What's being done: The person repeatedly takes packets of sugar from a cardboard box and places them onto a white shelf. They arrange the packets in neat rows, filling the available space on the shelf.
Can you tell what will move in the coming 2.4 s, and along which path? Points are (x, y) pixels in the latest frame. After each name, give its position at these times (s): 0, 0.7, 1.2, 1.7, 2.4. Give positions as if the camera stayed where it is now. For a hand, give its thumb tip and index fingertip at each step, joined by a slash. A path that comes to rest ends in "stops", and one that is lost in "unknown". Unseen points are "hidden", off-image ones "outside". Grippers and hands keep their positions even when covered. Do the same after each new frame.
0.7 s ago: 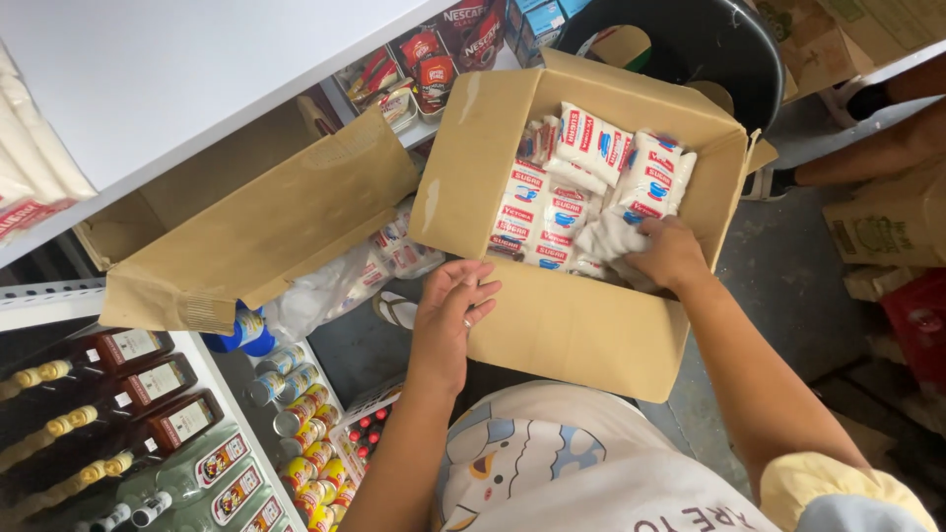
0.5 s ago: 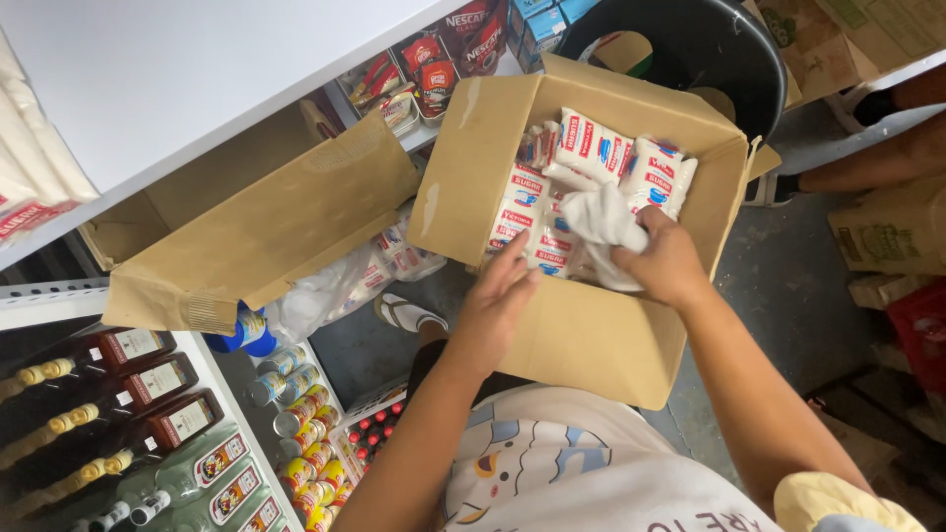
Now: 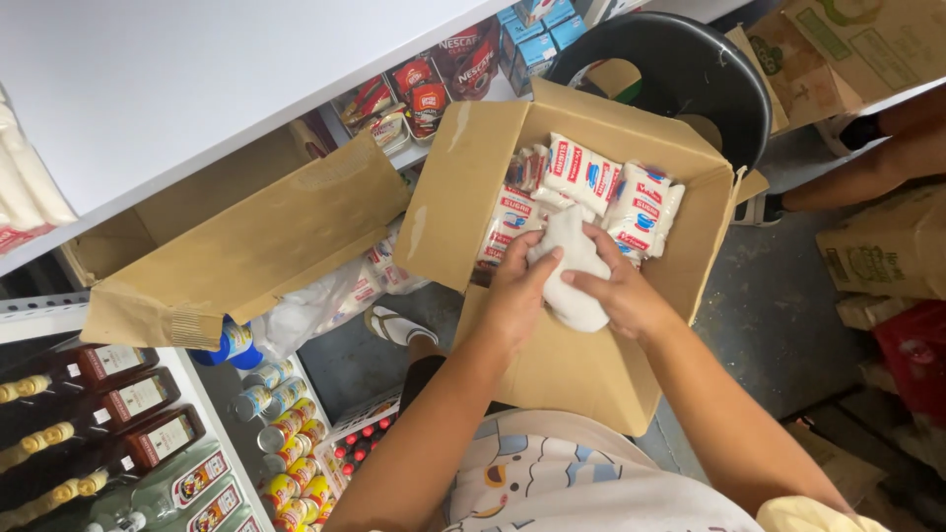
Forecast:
white cloth: (572, 267) (554, 207) (579, 197) (550, 210) (482, 242)
white sugar packet with red and blue label: (545, 259) (545, 259) (546, 251) (542, 277) (511, 310)
white sugar packet with red and blue label: (581, 171) (576, 169) (585, 158) (557, 184) (557, 184)
left hand: (558, 253)/(551, 231) (509, 263)/(516, 249) (512, 255)/(522, 244) (513, 244)/(542, 232) (473, 263)/(511, 246)
right hand: (568, 278)/(571, 231) (559, 215)/(587, 145) (595, 199)/(599, 159) (586, 343)/(545, 281) (516, 282)/(495, 222)

